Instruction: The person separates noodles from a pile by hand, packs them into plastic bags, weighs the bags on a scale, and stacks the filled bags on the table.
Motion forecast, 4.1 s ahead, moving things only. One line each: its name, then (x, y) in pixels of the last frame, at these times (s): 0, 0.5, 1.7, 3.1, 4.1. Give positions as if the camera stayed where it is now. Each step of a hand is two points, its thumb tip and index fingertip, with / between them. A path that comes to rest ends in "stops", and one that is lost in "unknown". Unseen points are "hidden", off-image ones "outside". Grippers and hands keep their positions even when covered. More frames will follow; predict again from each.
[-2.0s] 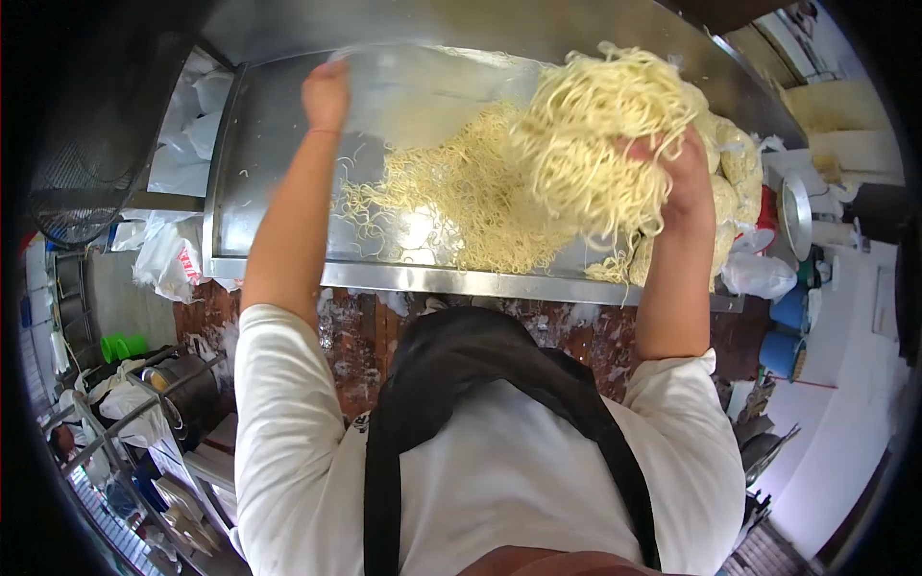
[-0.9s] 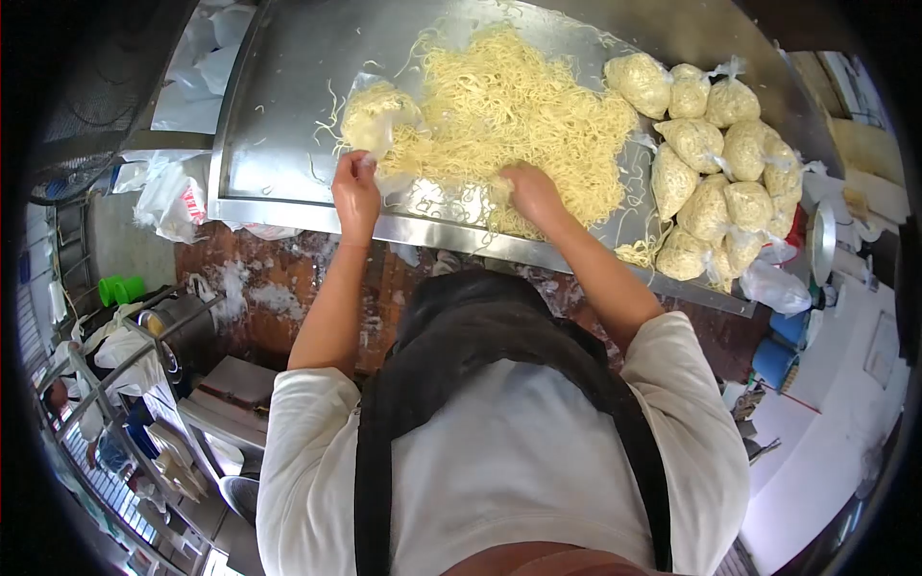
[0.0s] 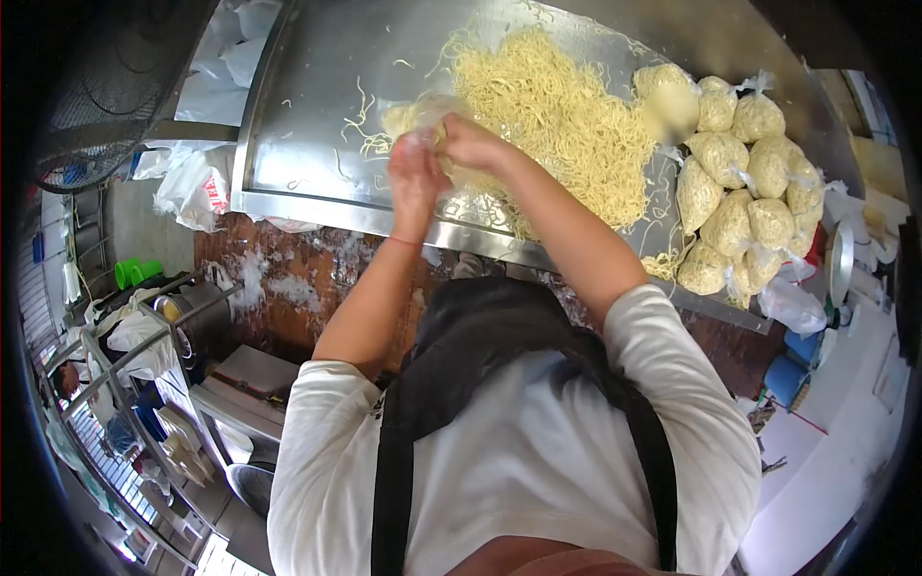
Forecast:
clear plastic bag: (421, 122) (412, 108) (441, 143) (655, 193) (859, 304)
large handful of yellow noodles: (412, 121) (411, 108) (446, 162) (640, 207) (855, 312)
left hand: (418, 140)/(431, 136) (402, 111)/(430, 111) (389, 107)/(420, 108) (655, 106)/(653, 111) (884, 280)/(882, 270)
right hand: (437, 146)/(429, 120) (436, 145)/(425, 106) (430, 151)/(419, 130) (718, 227)/(712, 209) (800, 348)/(808, 339)

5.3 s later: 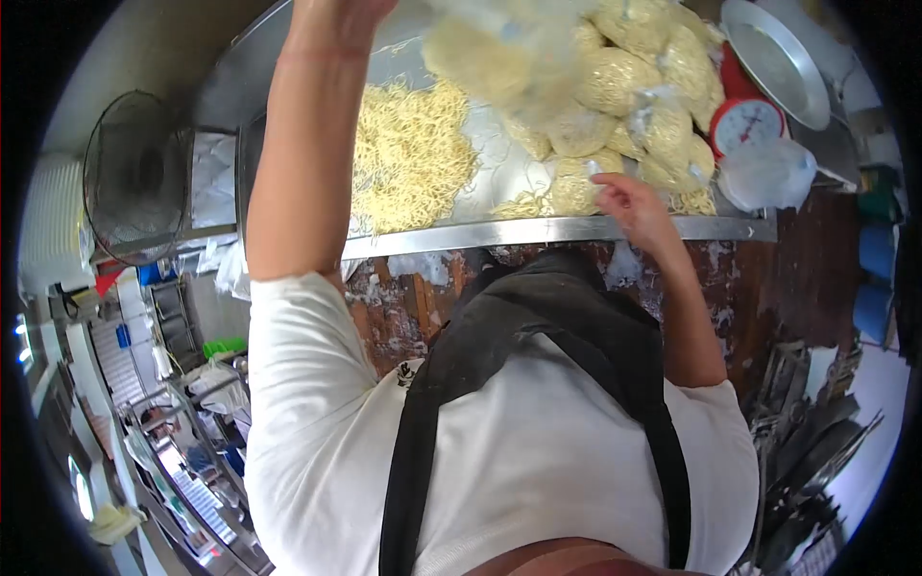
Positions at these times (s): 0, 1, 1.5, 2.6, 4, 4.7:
clear plastic bag: (501, 55) (292, 199) (281, 208) (277, 207) (306, 220) (306, 220)
large handful of yellow noodles: (493, 65) (297, 194) (284, 202) (279, 211) hidden (306, 222)
left hand: outside (249, 209)/(260, 206) (251, 215)/(262, 212) (248, 209)/(259, 195) (294, 208)/(293, 193) (287, 230)/(291, 223)
right hand: (584, 200)/(577, 185) (396, 148)/(388, 130) (348, 139)/(351, 128) (331, 209)/(327, 180) (310, 200)/(311, 197) (341, 202)/(338, 181)

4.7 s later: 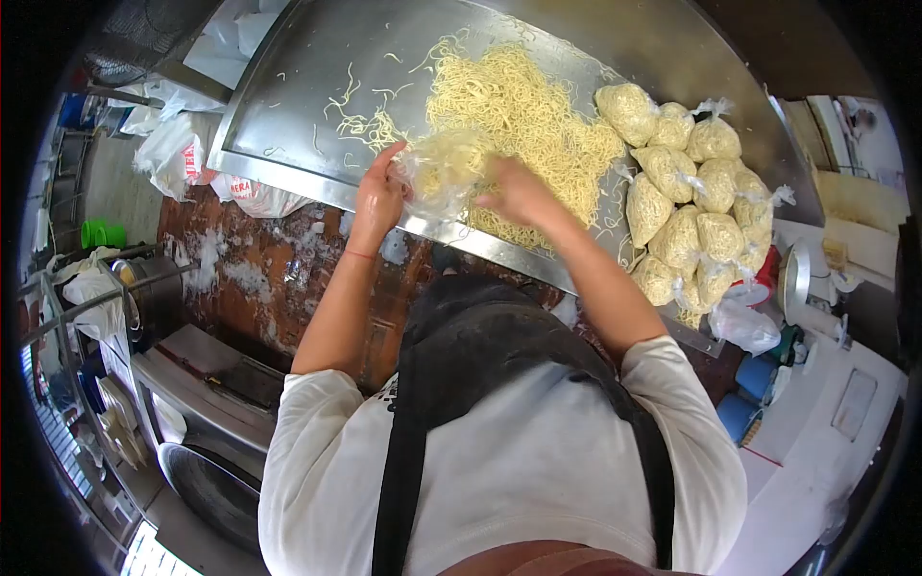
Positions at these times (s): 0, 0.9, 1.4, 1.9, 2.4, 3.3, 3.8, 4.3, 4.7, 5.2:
clear plastic bag: (439, 173) (648, 211) (844, 327) (814, 320) (812, 320) (679, 285) (630, 245) (622, 232) (634, 249) (667, 243)
large handful of yellow noodles: (438, 176) (634, 222) (842, 334) (809, 324) (809, 319) (670, 294) (614, 267) (617, 267) (620, 267) (670, 238)
left hand: (397, 166)/(407, 158) (675, 157)/(666, 171) (865, 291)/(860, 291) (839, 289)/(832, 287) (828, 307)/(832, 286) (695, 230)/(688, 239) (646, 273)/(651, 246) (619, 225)/(619, 219) (588, 200)/(597, 202) (655, 247)/(663, 254)
right hand: (494, 182)/(499, 153) (696, 203)/(687, 196) (830, 378)/(839, 374) (749, 382)/(753, 373) (743, 380)/(747, 371) (706, 293)/(704, 283) (611, 267)/(613, 246) (584, 264)/(608, 241) (628, 244)/(624, 232) (662, 287)/(663, 280)

